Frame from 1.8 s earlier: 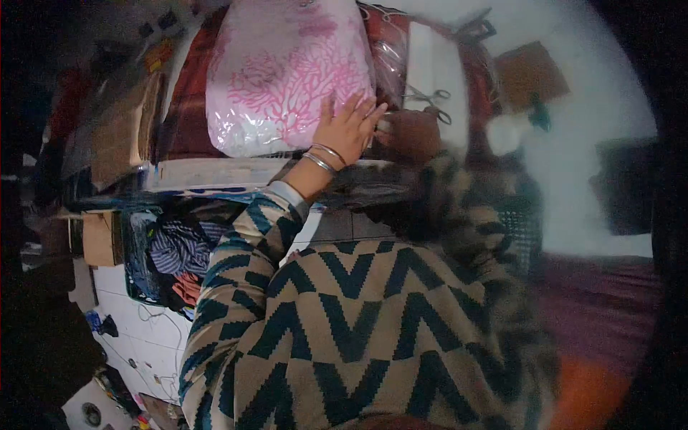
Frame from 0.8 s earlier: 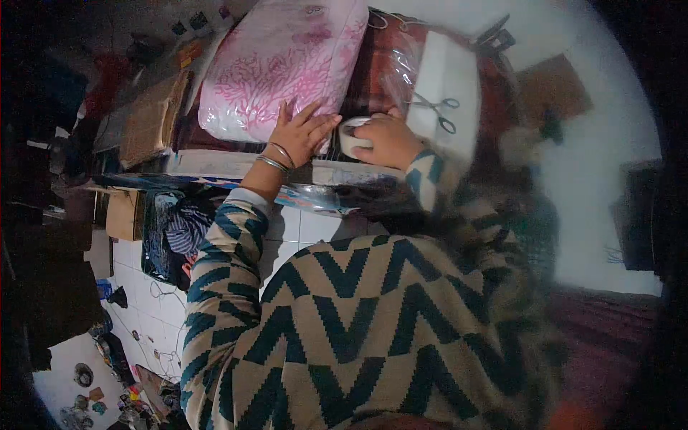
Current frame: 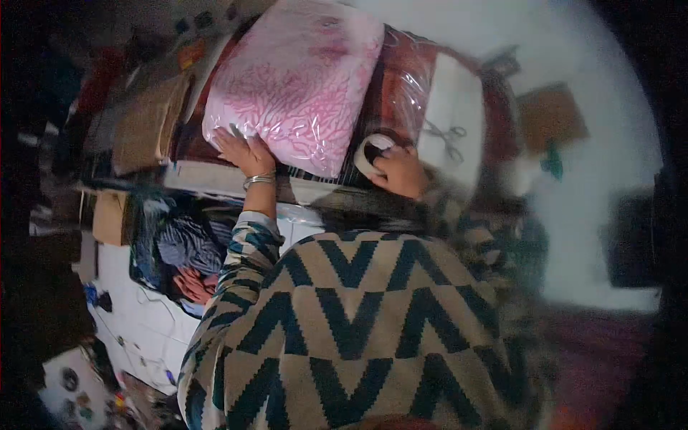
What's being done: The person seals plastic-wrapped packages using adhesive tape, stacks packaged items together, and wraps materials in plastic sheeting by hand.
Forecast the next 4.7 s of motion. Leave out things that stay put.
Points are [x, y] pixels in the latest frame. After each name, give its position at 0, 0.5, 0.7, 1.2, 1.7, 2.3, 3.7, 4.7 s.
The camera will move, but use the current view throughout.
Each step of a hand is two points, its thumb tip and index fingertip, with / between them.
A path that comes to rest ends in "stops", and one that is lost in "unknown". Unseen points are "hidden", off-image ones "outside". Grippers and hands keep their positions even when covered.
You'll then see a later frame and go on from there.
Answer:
roll of clear adhesive tape: [376, 156] [373, 157] [370, 156] [370, 156] [364, 157] [364, 143] [371, 152] [377, 157]
black-handled scissors: [445, 139] hidden hidden hidden [447, 117] [420, 120] [379, 124] [353, 151]
left hand: [252, 134]/[221, 128] [335, 174]/[302, 162] [325, 183]/[291, 170] [299, 156]/[273, 153] [375, 181]/[354, 164] [385, 159]/[353, 145] [375, 166]/[347, 169] [380, 173]/[350, 171]
right hand: [373, 177]/[380, 169] [380, 183]/[378, 166] [438, 132]/[442, 116] [459, 161]/[465, 152] [449, 116]/[449, 100] [437, 124]/[430, 101] [401, 114]/[398, 95] [368, 134]/[371, 114]

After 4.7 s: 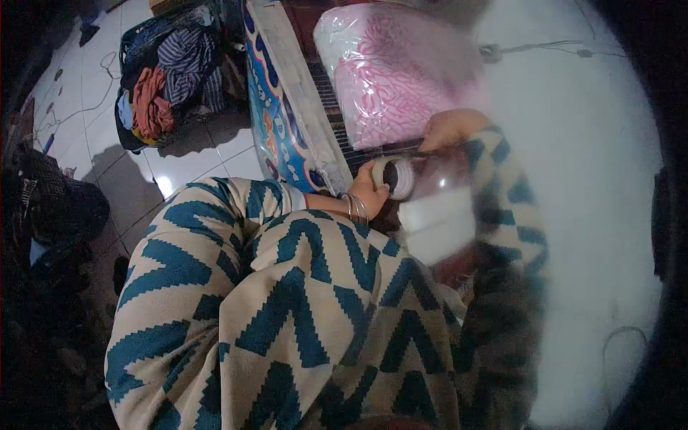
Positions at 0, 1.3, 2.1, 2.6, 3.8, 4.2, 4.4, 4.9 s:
roll of clear adhesive tape: [392, 177] [390, 183] [339, 152] [269, 133] [278, 64] [258, 71] [260, 73] [276, 101]
left hand: [385, 187]/[368, 161] [381, 191]/[369, 164] [315, 170]/[324, 129] [248, 156]/[240, 111] [262, 38]/[279, 36] [260, 32]/[279, 34] [257, 43]/[274, 33] [269, 41]/[281, 23]
right hand: [426, 156]/[439, 150] [421, 163]/[434, 156] [443, 201]/[450, 201] [369, 153]/[363, 148] [258, 90]/[264, 77] [242, 84]/[252, 72] [246, 84]/[257, 73] [266, 90]/[281, 95]

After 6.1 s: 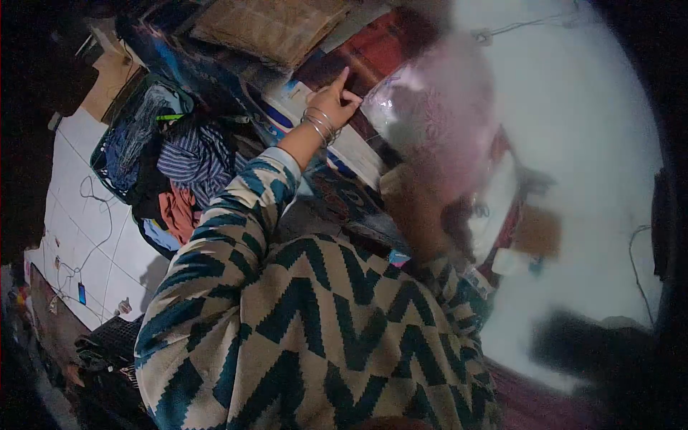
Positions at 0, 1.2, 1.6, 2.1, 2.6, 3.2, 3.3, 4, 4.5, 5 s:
roll of clear adhesive tape: [396, 183] [398, 180] [399, 181] [402, 179] [405, 180] [405, 186] [403, 187] [424, 202] [453, 225] [458, 225]
left hand: [356, 104]/[344, 70] [359, 108]/[352, 72] [360, 110]/[350, 73] [359, 113]/[334, 85] [370, 105]/[354, 81] [417, 133]/[435, 122] [414, 135]/[435, 123] [394, 145]/[429, 131] [391, 152]/[431, 131] [391, 151]/[430, 130]
right hand: [389, 193]/[400, 173] [395, 193]/[408, 173] [395, 194]/[406, 174] [398, 192]/[409, 179] [401, 195]/[413, 173] [395, 199]/[407, 181] [393, 201]/[404, 187] [412, 218]/[423, 214] [436, 236]/[445, 230] [446, 231]/[452, 236]

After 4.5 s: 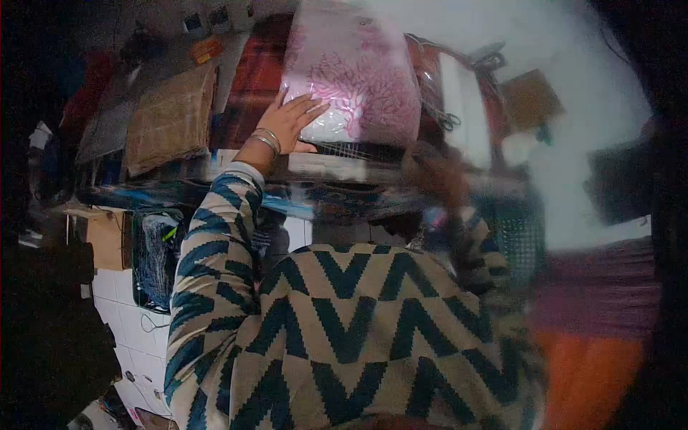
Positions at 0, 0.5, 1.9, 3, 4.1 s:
roll of clear adhesive tape: [419, 159] [426, 156] [448, 149] [444, 144] [441, 142]
left hand: [313, 145]/[327, 104] [313, 144]/[326, 104] [320, 139]/[327, 98] [368, 134]/[383, 85] [278, 121]/[249, 99]
right hand: [410, 181]/[418, 169] [419, 169]/[431, 168] [433, 151]/[444, 149] [430, 146]/[444, 146] [427, 146]/[441, 147]

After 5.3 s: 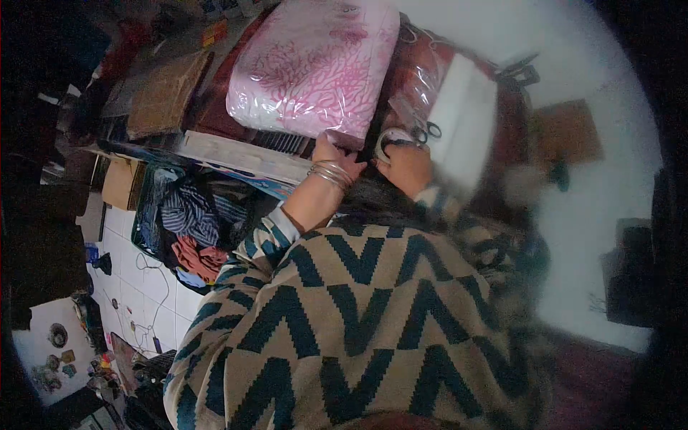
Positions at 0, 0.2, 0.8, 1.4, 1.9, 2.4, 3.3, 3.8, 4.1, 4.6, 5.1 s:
roll of clear adhesive tape: [394, 146] [394, 146] [384, 152] [384, 152] [384, 152] [384, 152] [378, 152] [379, 149] [380, 150] [386, 152] [405, 154]
black-handled scissors: [421, 125] [421, 125] hidden hidden [457, 141] [398, 140] [359, 143] [356, 152] [355, 155] [354, 159] [441, 112]
left hand: [322, 129]/[345, 133] [320, 122]/[339, 131] [290, 117]/[297, 130] [193, 114]/[209, 102] [221, 115]/[242, 107] [316, 166]/[324, 161] [385, 180]/[360, 152] [395, 185]/[383, 168] [395, 184]/[385, 168] [397, 184]/[388, 172] [407, 189]/[407, 168]
right hand: [377, 162]/[391, 156] [379, 165]/[391, 156] [430, 143]/[444, 138] [438, 150]/[451, 147] [469, 147]/[479, 140] [425, 143]/[413, 125] [368, 132]/[368, 102] [371, 140]/[372, 108] [365, 138]/[370, 111] [370, 144]/[373, 114] [449, 129]/[455, 112]

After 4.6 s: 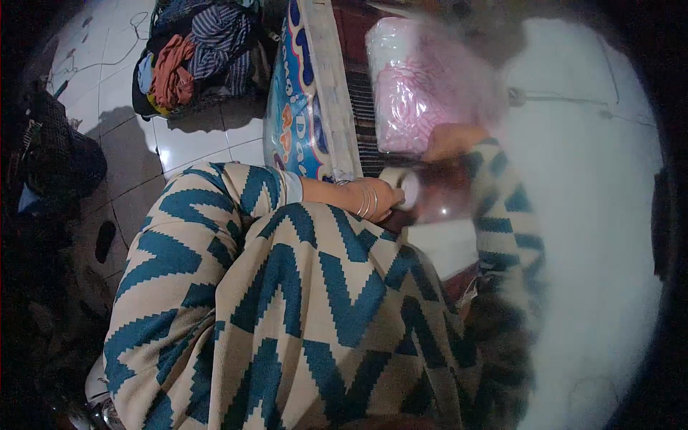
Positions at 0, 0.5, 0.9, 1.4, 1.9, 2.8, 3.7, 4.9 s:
pink coral-print fabric package in clear plastic: [432, 86] [432, 86] [432, 86] [432, 86] [432, 86] [448, 98] [422, 63] [438, 8]
roll of clear adhesive tape: [400, 188] [407, 205] [396, 200] [396, 200] [396, 200] [396, 200] hidden hidden
black-handled scissors: [415, 160] [465, 215] [433, 244] [443, 247] [443, 247] hidden hidden hidden
left hand: [387, 212]/[391, 198] [385, 224]/[403, 213] [371, 137]/[376, 144] [374, 132]/[383, 141] [370, 128]/[373, 136] [397, 40]/[394, 27] outside outside
right hand: [425, 169]/[443, 160] [450, 229]/[463, 227] [433, 240]/[441, 241] [387, 156]/[386, 155] [380, 153]/[374, 153] [469, 155]/[462, 156] [487, 93]/[510, 104] outside

